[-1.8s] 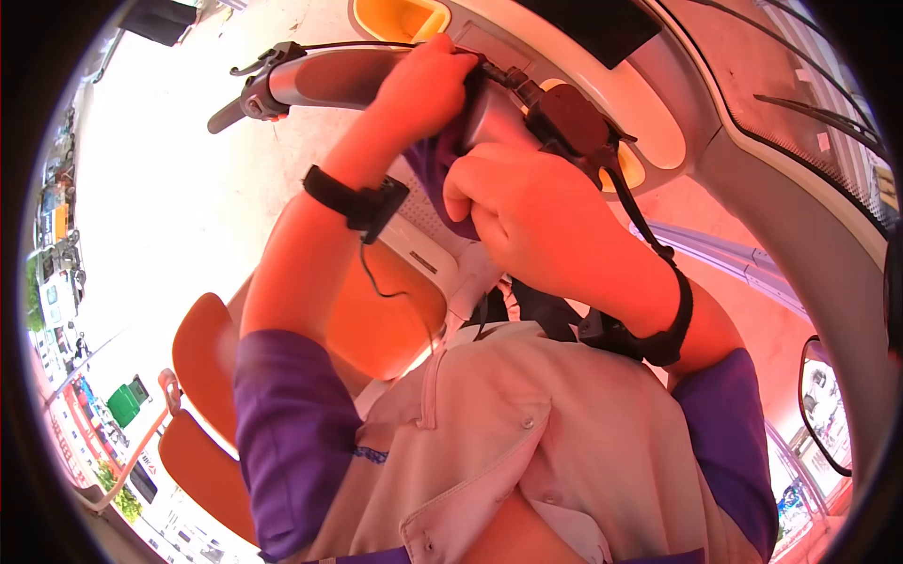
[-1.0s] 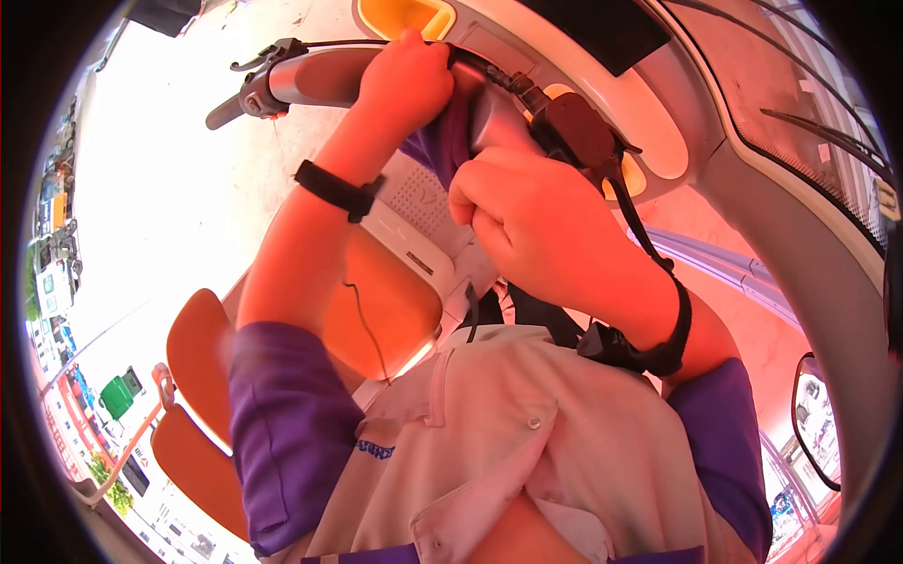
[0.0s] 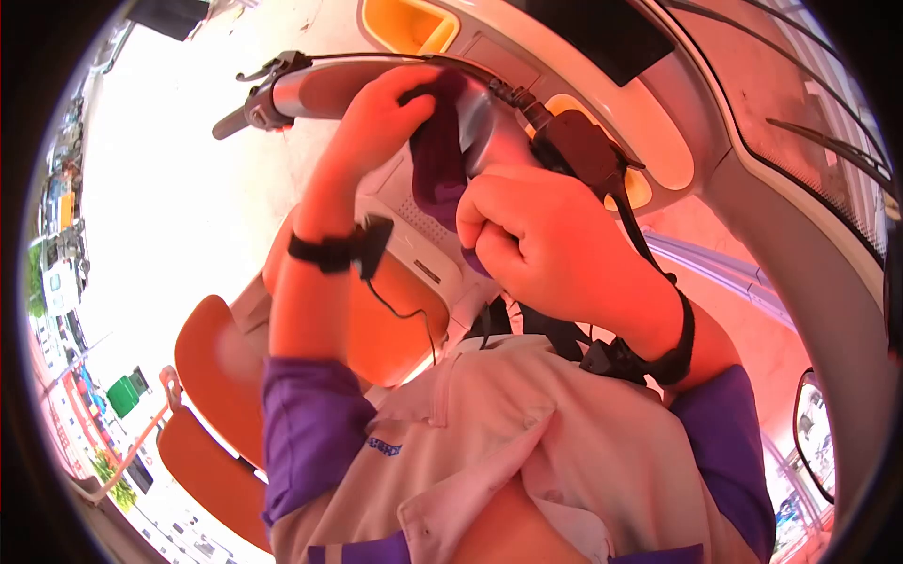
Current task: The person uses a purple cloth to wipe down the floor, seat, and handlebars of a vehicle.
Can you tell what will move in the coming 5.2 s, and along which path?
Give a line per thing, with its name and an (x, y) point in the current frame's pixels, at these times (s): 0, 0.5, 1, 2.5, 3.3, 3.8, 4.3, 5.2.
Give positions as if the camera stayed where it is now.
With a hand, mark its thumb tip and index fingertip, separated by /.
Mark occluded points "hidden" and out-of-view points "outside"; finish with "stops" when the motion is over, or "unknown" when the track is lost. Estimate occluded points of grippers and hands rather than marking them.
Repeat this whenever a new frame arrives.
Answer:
purple cloth: (440, 162) (434, 168) (462, 116) (398, 385) (518, 24) (484, 12) (489, 32) (486, 54)
left hand: (430, 98)/(438, 78) (431, 111)/(450, 87) (469, 80)/(496, 66) (303, 325)/(325, 279) outside (427, 4)/outside (468, 39)/(458, 17) (454, 61)/(446, 45)
right hand: (494, 227)/(483, 229) (494, 223)/(481, 228) (498, 232)/(488, 233) (596, 422)/(587, 437) (617, 61)/(605, 33) (542, 96)/(538, 81) (555, 116)/(515, 96) (541, 140)/(522, 118)

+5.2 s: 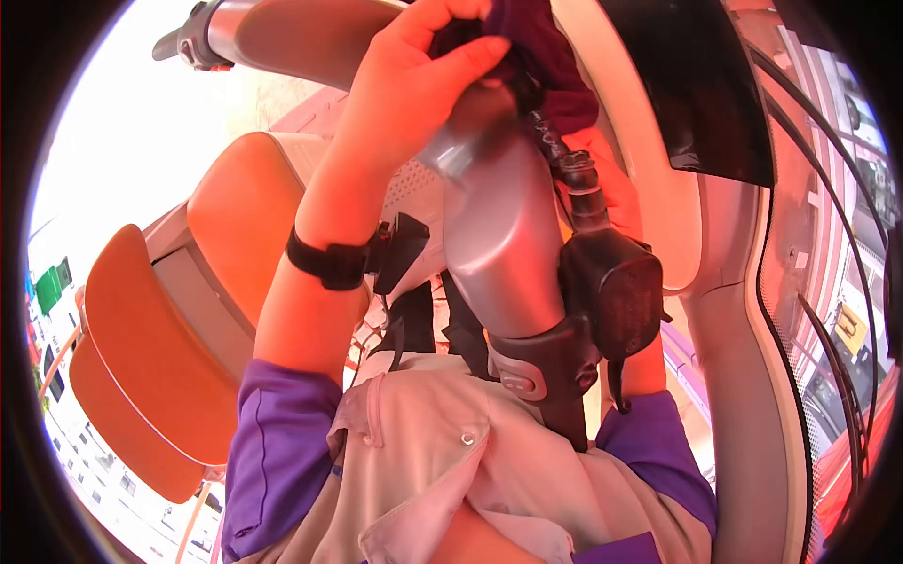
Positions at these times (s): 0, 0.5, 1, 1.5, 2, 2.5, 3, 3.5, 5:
purple cloth: (542, 54) (492, 51) (485, 76) (506, 66) (514, 70) (525, 85) (548, 104) (545, 109) (556, 98)
left hand: (492, 45)/(494, 16) (409, 70)/(421, 18) (432, 98)/(430, 72) (436, 138)/(506, 116) (494, 153)/(518, 133) (499, 175)/(530, 141) (457, 149)/(485, 122) (495, 167)/(526, 146) (485, 127)/(507, 116)
right hand: (551, 190)/(542, 156) (551, 190)/(555, 160) (576, 195)/(570, 163) (570, 176)/(570, 138) (568, 184)/(571, 157) (563, 199)/(558, 169) (672, 189)/(655, 145) (549, 171)/(597, 129) (576, 189)/(579, 166)

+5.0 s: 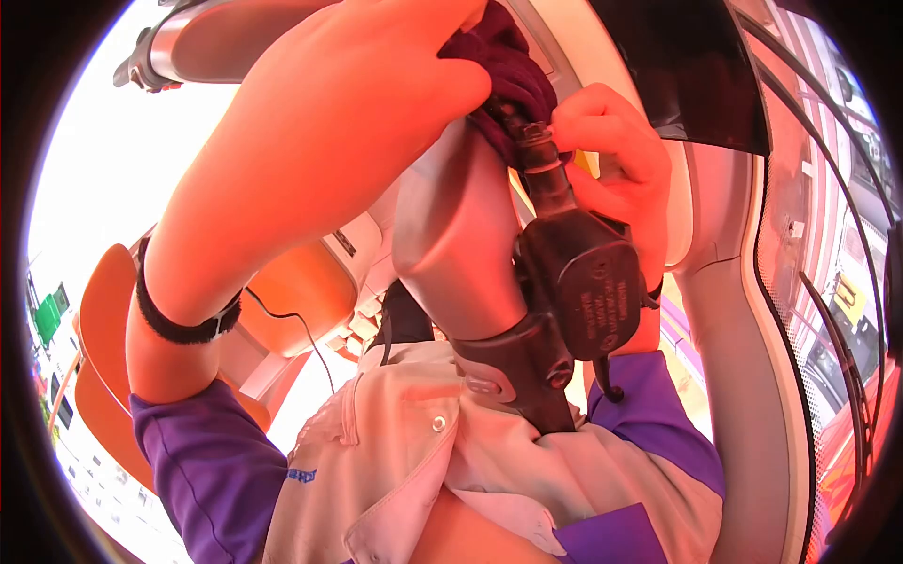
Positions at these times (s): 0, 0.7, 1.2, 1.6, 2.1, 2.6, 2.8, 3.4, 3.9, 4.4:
purple cloth: (508, 68) (501, 68) (491, 50) (467, 41) (430, 15) (480, 77) (538, 63) (579, 81) (409, 190) (394, 234)
left hand: (429, 108)/(451, 94) (423, 114)/(445, 94) (410, 98)/(432, 86) (390, 103)/(416, 91) (324, 37)/(345, 9) (339, 44)/outside (442, 98)/(506, 38) (403, 96)/(535, 5) (160, 115)/(248, 28) (201, 225)/(224, 172)
right hand: (543, 166)/(542, 141) (554, 150)/(548, 137) (557, 124)/(549, 106) (552, 144)/(552, 124) (520, 43)/(535, 8) (581, 128)/(568, 71) (578, 100)/(579, 49) (732, 175)/(741, 122) (613, 234)/(576, 201) (621, 214)/(584, 207)

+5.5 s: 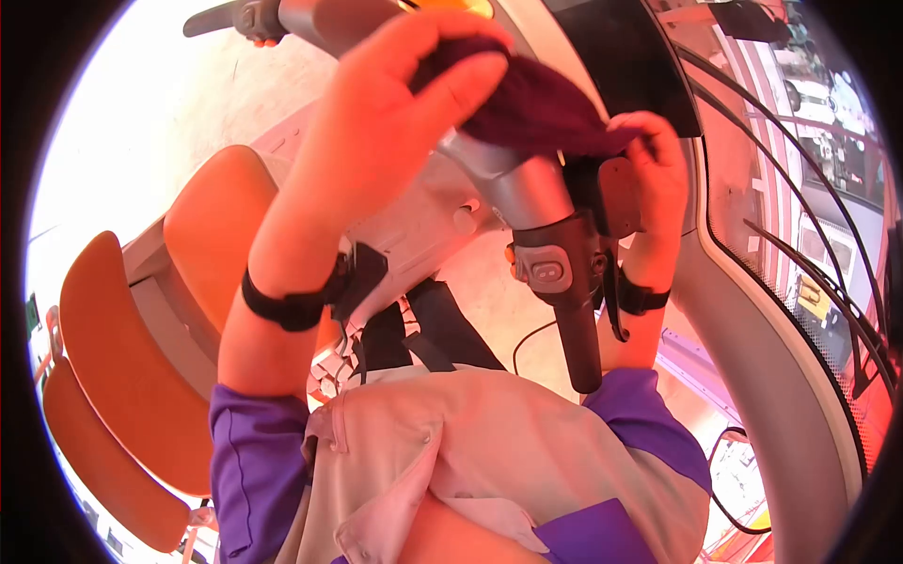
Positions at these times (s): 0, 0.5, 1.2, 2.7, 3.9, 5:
purple cloth: (533, 104) (504, 128) (491, 86) (469, 82) (451, 46) (471, 56)
left hand: (472, 64)/(489, 39) (452, 162)/(469, 121) (461, 110)/(470, 87) (431, 112)/(470, 72) (450, 80)/(466, 61) (460, 76)/(487, 59)
right hand: (627, 142)/(615, 121) (582, 125)/(570, 118) (550, 114)/(545, 106) (509, 73)/(484, 47) (503, 74)/(502, 61) (499, 74)/(507, 69)

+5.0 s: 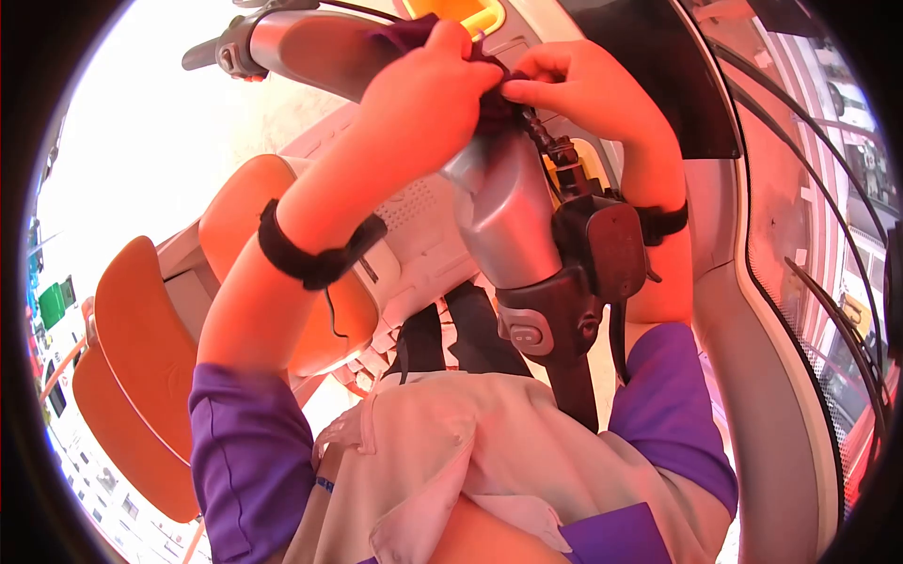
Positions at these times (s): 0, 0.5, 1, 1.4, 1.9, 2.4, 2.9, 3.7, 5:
purple cloth: (473, 70) (466, 62) (515, 83) (484, 36) (553, 59) (538, 101) (531, 112) (629, 325) (591, 265)
left hand: (460, 95)/(490, 72) (450, 30)/(452, 12) (495, 121)/(522, 74) (479, 38)/(497, 13) (528, 28)/(550, 16) (512, 74)/(536, 72) (509, 83)/(522, 88) (554, 309)/(594, 287) (510, 213)/(558, 177)
right hand: (505, 90)/(517, 81) (479, 39)/(490, 36) (531, 80)/(521, 54) (475, 54)/(462, 42) (583, 92)/(574, 65) (568, 129)/(548, 113) (587, 126)/(568, 109) (661, 357)/(669, 331) (617, 327)/(648, 316)

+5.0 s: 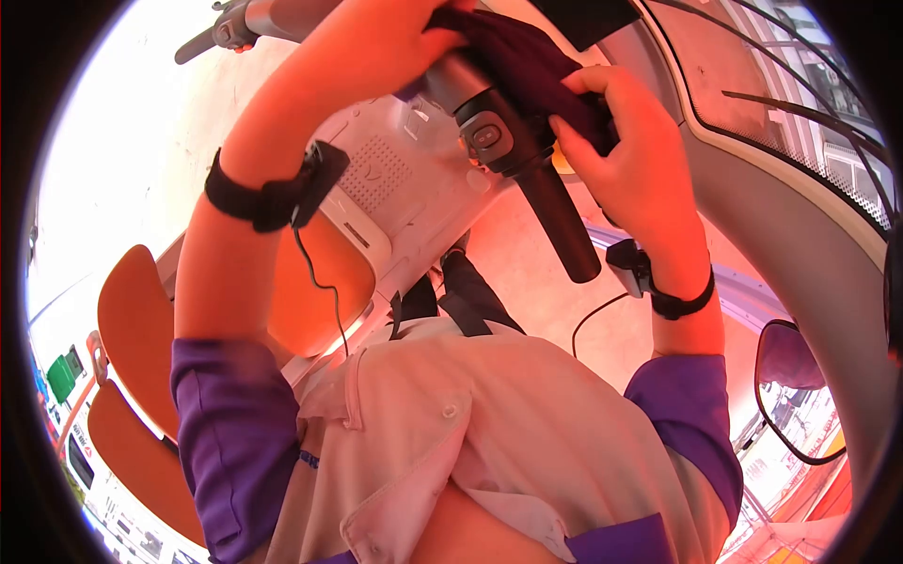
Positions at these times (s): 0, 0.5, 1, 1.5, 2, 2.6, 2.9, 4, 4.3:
purple cloth: (516, 63) (522, 63) (519, 62) (563, 35) (548, 85) (575, 39) (642, 182) (575, 218) (586, 213)
left hand: (447, 46)/(471, 14) (449, 42)/(486, 17) (436, 37)/(459, 17) outside (451, 78)/(476, 66) (478, 1)/outside (565, 263)/(609, 207) (535, 247)/(548, 190) (555, 253)/(574, 195)
right hand: (565, 120)/(580, 90) (568, 124)/(588, 100) (568, 116)/(591, 95) (622, 31)/(651, 3) (590, 129)/(606, 100) (638, 90)/(662, 69) (714, 175)/(737, 141) (558, 106)/(584, 93) (571, 115)/(601, 101)

